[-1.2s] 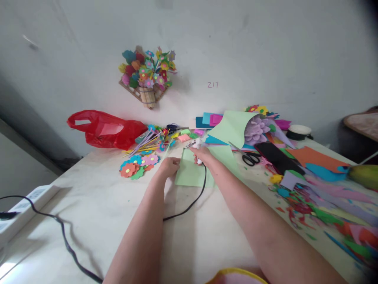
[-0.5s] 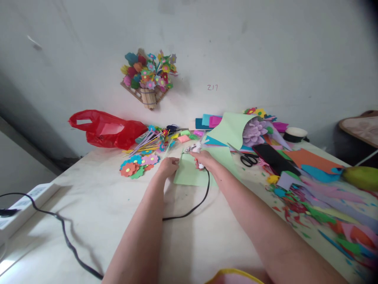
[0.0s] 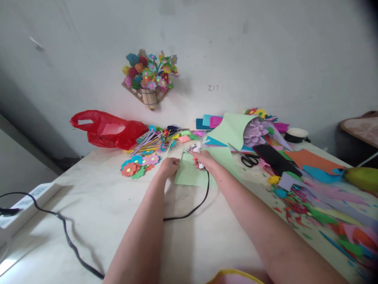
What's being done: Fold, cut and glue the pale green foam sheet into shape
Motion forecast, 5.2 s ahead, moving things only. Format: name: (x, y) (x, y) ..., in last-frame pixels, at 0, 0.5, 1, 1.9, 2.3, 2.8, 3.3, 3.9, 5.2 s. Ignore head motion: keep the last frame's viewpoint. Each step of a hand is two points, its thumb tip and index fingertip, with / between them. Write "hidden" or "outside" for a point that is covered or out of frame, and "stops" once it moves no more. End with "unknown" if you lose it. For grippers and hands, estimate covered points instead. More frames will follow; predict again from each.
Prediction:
left hand: (177, 167)/(179, 161) (177, 167)/(179, 161) (177, 165)/(178, 160) (176, 165)/(176, 159) (177, 164)/(177, 159) (177, 163)/(175, 160) (172, 172)/(170, 173) stops

